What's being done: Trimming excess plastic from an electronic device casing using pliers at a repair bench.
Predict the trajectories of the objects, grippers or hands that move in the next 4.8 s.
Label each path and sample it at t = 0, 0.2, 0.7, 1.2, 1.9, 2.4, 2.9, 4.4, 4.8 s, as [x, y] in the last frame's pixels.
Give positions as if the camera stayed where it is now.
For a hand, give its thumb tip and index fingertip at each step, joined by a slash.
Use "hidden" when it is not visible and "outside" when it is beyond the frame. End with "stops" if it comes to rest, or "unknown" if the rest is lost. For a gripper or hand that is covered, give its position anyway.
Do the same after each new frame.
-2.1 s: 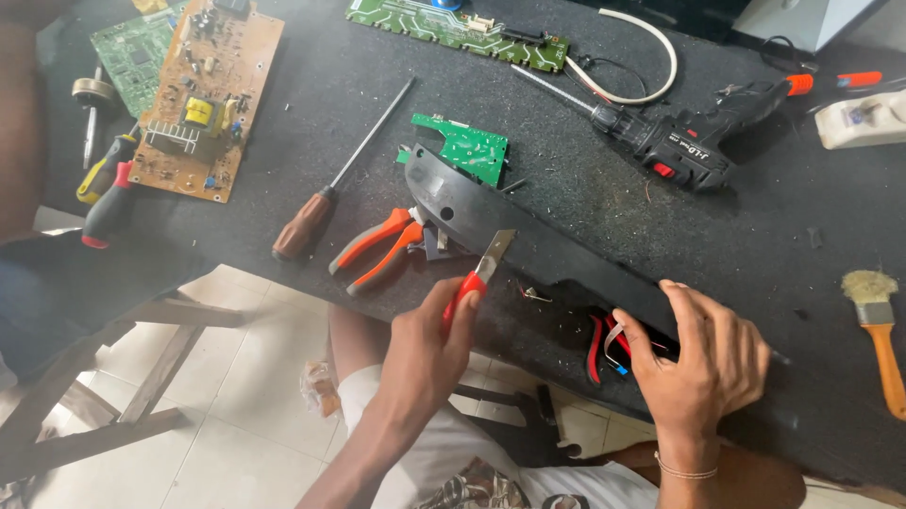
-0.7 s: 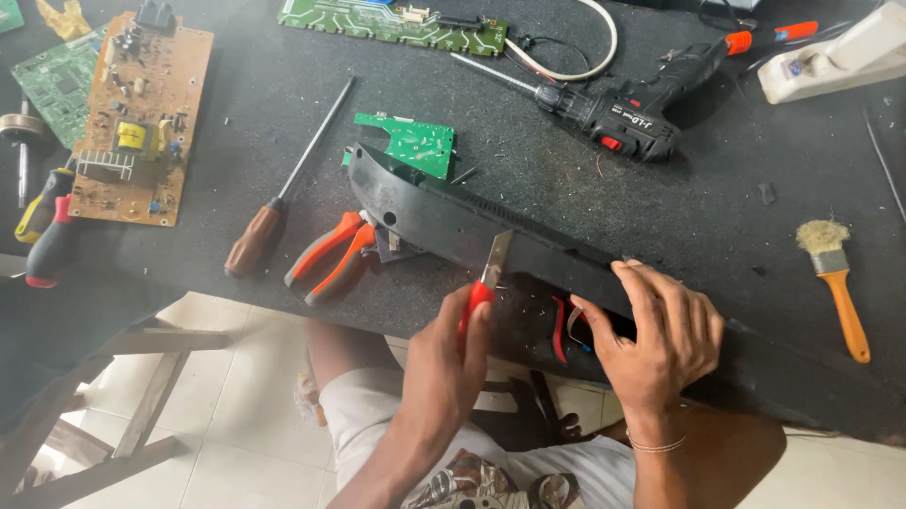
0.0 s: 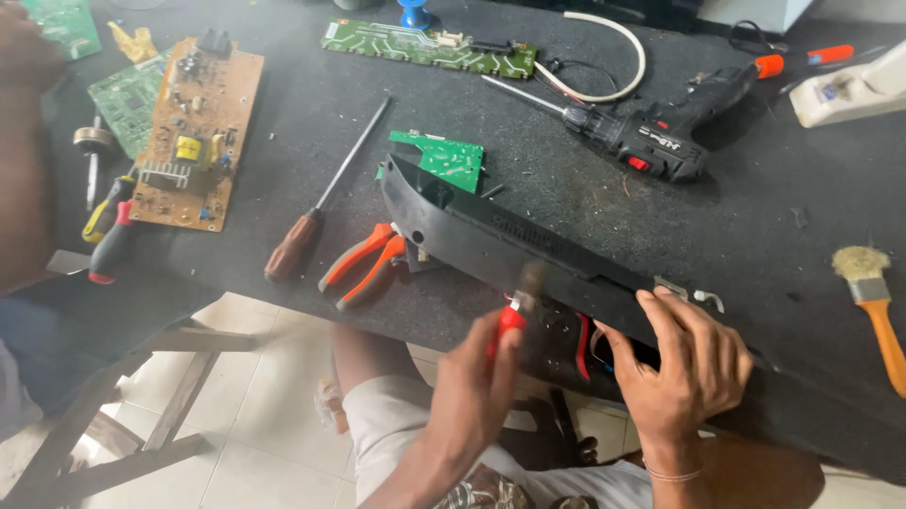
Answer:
red-handled utility knife: [514, 315] [490, 309] [479, 306] [411, 323] [424, 336] [397, 341] [397, 336] [442, 351] [464, 358]
long black plastic casing: [592, 286] [588, 283] [592, 286] [588, 296] [594, 302] [591, 312] stops
left hand: [514, 338]/[516, 321] [489, 327]/[496, 313] [474, 324]/[485, 318] [409, 328]/[424, 348] [424, 347]/[424, 363] [393, 351]/[401, 348] [391, 348]/[398, 345] [446, 370]/[439, 368] [469, 380]/[460, 373]
right hand: [602, 317]/[647, 294] [598, 320]/[645, 296] [599, 320]/[648, 301] [607, 326]/[640, 332] [608, 330]/[639, 347] [602, 347]/[635, 362] [605, 353]/[632, 363] [595, 358]/[632, 364] [596, 361]/[634, 363]

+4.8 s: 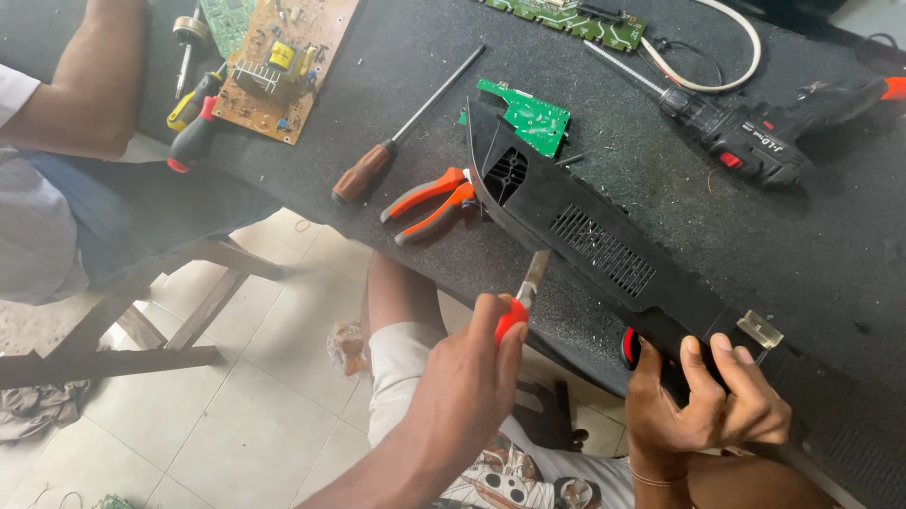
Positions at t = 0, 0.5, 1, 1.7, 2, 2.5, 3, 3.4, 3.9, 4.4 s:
red-handled utility knife: [518, 308] [559, 342] [564, 345] [571, 353] [577, 356] [591, 373] [485, 255] [532, 264] [533, 248] [518, 236]
long black plastic casing: [658, 290] [659, 286] [659, 287] [659, 286] [660, 285] [658, 290] [661, 283] [663, 266] stops
left hand: [520, 330]/[510, 322] [559, 367]/[549, 359] [566, 373]/[555, 359] [572, 378]/[564, 364] [580, 384]/[568, 377] [595, 393]/[572, 392] [483, 272]/[479, 257] [526, 281]/[528, 263] [531, 267]/[528, 247] [515, 252]/[514, 237]
right hand: [651, 339]/[691, 350] [652, 333]/[688, 348] [652, 336]/[690, 347] [652, 337]/[689, 345] [653, 336]/[689, 344] [654, 327]/[683, 351] [666, 317]/[695, 335] [670, 301]/[713, 308] stops

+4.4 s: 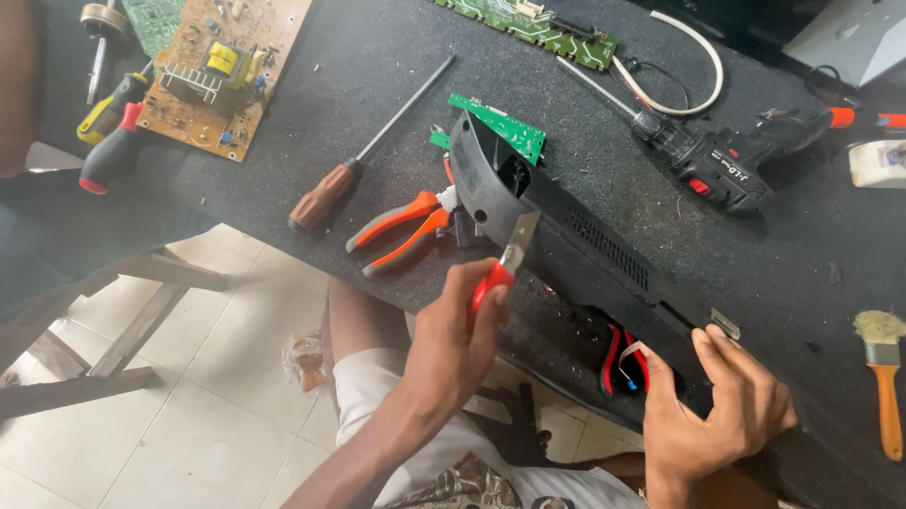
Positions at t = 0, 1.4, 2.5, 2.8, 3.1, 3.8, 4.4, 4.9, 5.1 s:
red-handled utility knife: [501, 274] [545, 315] [563, 328] [565, 332] [568, 332] [589, 352] [583, 353] [579, 341] [492, 268]
left hand: [499, 293]/[495, 274] [547, 336]/[539, 314] [562, 348]/[557, 327] [562, 353]/[558, 331] [564, 352]/[561, 333] [589, 374]/[583, 351] [583, 374]/[577, 349] [577, 363]/[575, 338] [495, 279]/[489, 270]

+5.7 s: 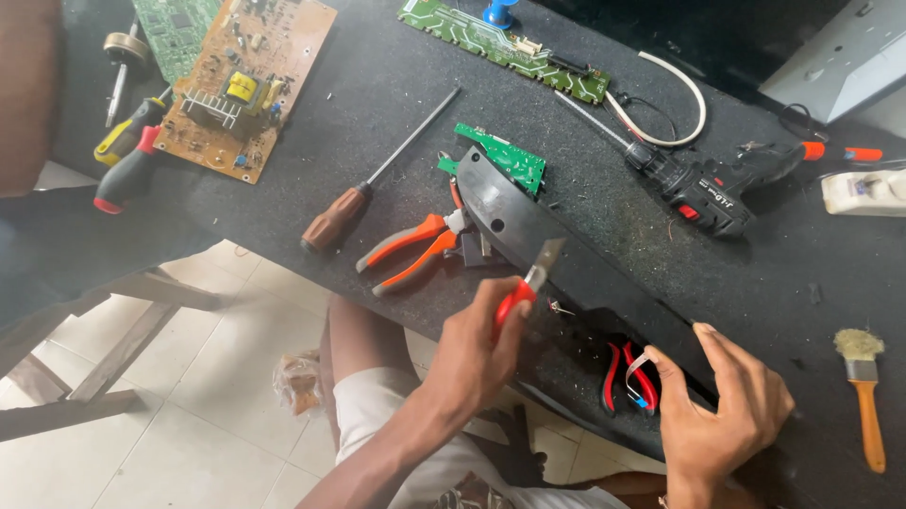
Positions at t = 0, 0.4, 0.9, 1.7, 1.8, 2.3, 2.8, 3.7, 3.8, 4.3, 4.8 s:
red-handled utility knife: [524, 291] [528, 289] [509, 261] [565, 328] [552, 308] [598, 350] [559, 341] [563, 339] [562, 339] [572, 348] [569, 335]
left hand: [520, 304]/[516, 292] [527, 306]/[524, 290] [511, 274]/[505, 266] [567, 348]/[556, 329] [553, 329]/[545, 310] [594, 371]/[588, 351] [559, 363]/[554, 338] [567, 357]/[557, 344] [567, 357]/[557, 348] [576, 369]/[565, 347] [572, 355]/[563, 339]

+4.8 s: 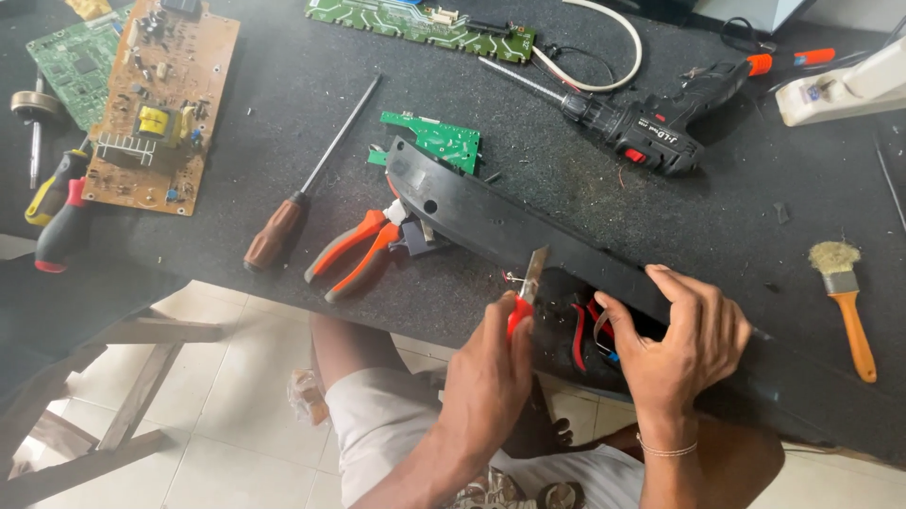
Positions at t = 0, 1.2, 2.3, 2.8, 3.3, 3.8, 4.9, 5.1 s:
red-handled utility knife: [522, 305] [552, 329] [535, 308] [553, 308] [553, 305] [491, 304] [431, 275] [431, 276]
left hand: [527, 325]/[519, 310] [557, 350]/[547, 326] [542, 327]/[533, 316] [557, 328]/[547, 318] [558, 326]/[547, 307] [495, 321]/[486, 307] [433, 291]/[427, 276] [435, 292]/[427, 279]

